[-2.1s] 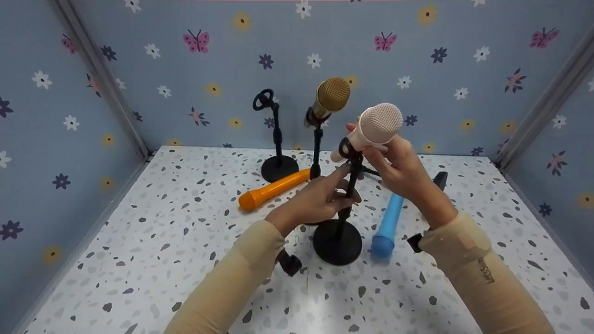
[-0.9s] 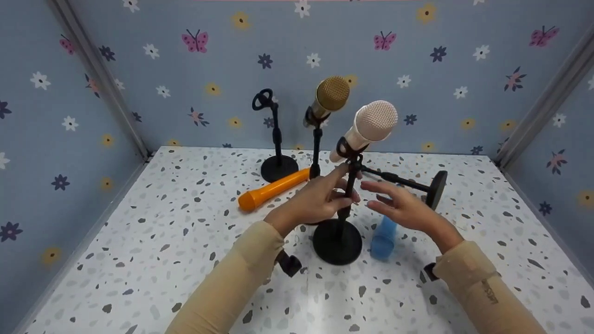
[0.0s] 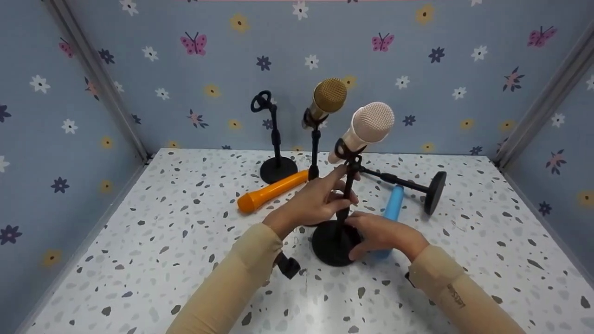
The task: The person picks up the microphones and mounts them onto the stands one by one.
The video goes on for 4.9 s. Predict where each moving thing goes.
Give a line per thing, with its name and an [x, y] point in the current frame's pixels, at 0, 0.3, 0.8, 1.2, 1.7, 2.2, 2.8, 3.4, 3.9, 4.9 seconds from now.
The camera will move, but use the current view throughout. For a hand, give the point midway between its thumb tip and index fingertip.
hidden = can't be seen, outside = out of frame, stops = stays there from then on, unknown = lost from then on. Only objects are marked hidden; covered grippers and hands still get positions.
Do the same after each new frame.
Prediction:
white microphone: [362, 132] [362, 132] [362, 132] [362, 132] [362, 132] [362, 132] [361, 135] [361, 143] [360, 145] [357, 147]
left hand: [348, 186] [348, 186] [347, 184] [347, 196] [347, 202] stops

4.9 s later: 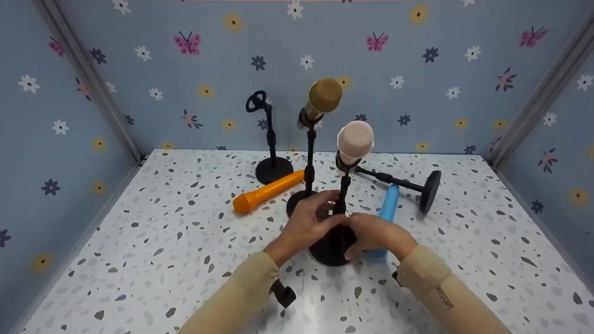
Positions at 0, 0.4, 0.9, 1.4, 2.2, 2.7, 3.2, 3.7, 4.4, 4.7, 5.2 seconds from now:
left hand: [339, 202] [339, 203] [339, 203] [340, 206] [338, 202] [339, 198] [339, 204] [340, 205] [339, 206] [338, 206] [326, 229]

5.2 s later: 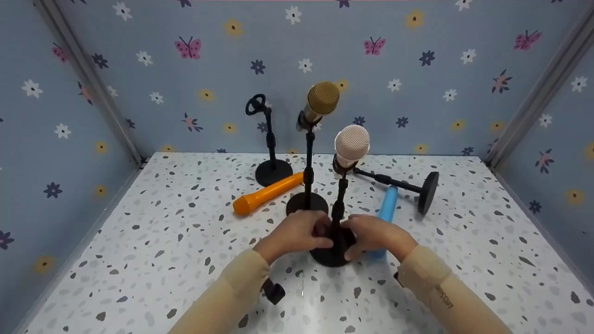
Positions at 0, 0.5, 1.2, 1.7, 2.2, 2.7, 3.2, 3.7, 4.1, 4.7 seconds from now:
white microphone: [349, 150] [349, 150] [350, 150] [349, 150] [355, 146] [360, 133] [360, 119] [359, 111] stops
black microphone stand: [337, 214] [337, 214] [338, 214] [337, 213] [343, 208] [347, 196] [348, 183] [347, 177] stops
left hand: [325, 230] [322, 244] [322, 243] [322, 243] [327, 238] [332, 224] [334, 209] [334, 202] stops
right hand: [337, 240] [338, 239] [338, 240] [338, 241] [342, 238] [344, 222] [345, 206] [348, 200] [351, 200] [375, 209]

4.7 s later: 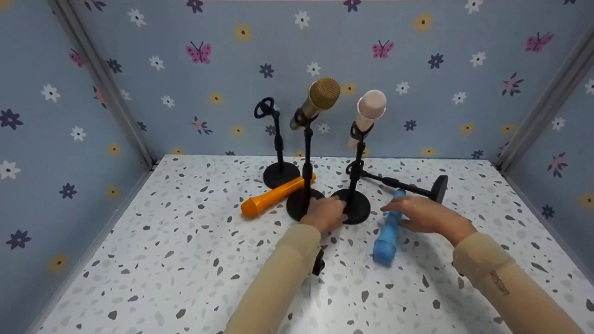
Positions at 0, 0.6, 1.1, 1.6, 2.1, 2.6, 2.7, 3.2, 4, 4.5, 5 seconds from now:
blue microphone: [390, 230] [387, 235] [391, 240] [389, 240] [384, 237] [396, 237] [404, 240] [426, 244] [479, 257] [477, 256] [469, 254]
left hand: [338, 208] [336, 212] [335, 212] [336, 211] [336, 211] [336, 212] [336, 212] [338, 215] [409, 207] [389, 186] [387, 182]
right hand: [383, 212] [385, 221] [384, 223] [383, 226] [378, 223] [388, 225] [393, 227] [412, 233] [463, 253] [467, 263] [464, 265]

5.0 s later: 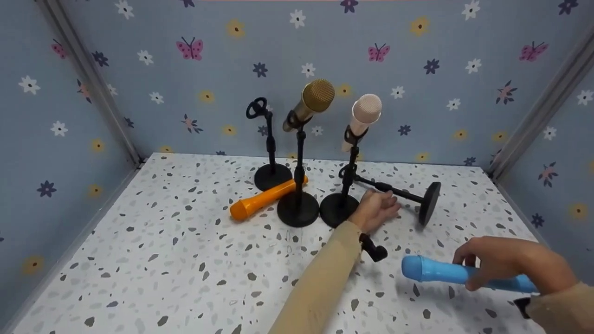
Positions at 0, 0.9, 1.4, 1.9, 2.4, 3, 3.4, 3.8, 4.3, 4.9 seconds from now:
blue microphone: [466, 276] [465, 276] [465, 276] [445, 271] [415, 262] [392, 241] [390, 233] [386, 230] [384, 212] [402, 174]
black microphone stand: [400, 192] [413, 193] [427, 208] [394, 227] [351, 237] [327, 231] [328, 224] [326, 224] [328, 217] [328, 216]
left hand: [379, 187] [401, 180] [424, 194] [396, 217] [351, 228] [331, 220] [332, 215] [329, 214] [332, 208] [332, 201]
right hand: [455, 275] [454, 276] [454, 276] [433, 273] [406, 263] [388, 242] [388, 235] [384, 233] [381, 218] [384, 175]

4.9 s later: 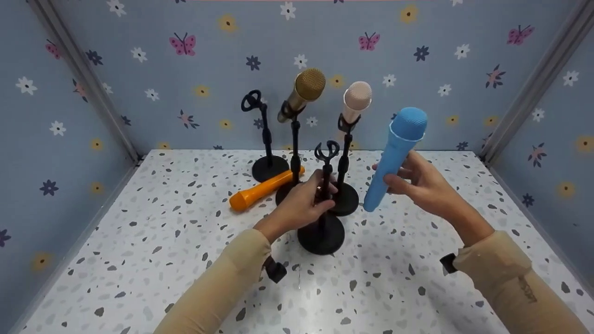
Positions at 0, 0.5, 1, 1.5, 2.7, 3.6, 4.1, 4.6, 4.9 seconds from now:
blue microphone: [394, 158] [380, 147] [412, 101] [362, 130] [350, 131] [345, 133] [347, 134] stops
left hand: [328, 187] [326, 192] [328, 176] [329, 175] [327, 175] [326, 176] [327, 183] stops
right hand: [377, 159] [367, 147] [375, 108] [335, 129] [323, 137] [320, 140] stops

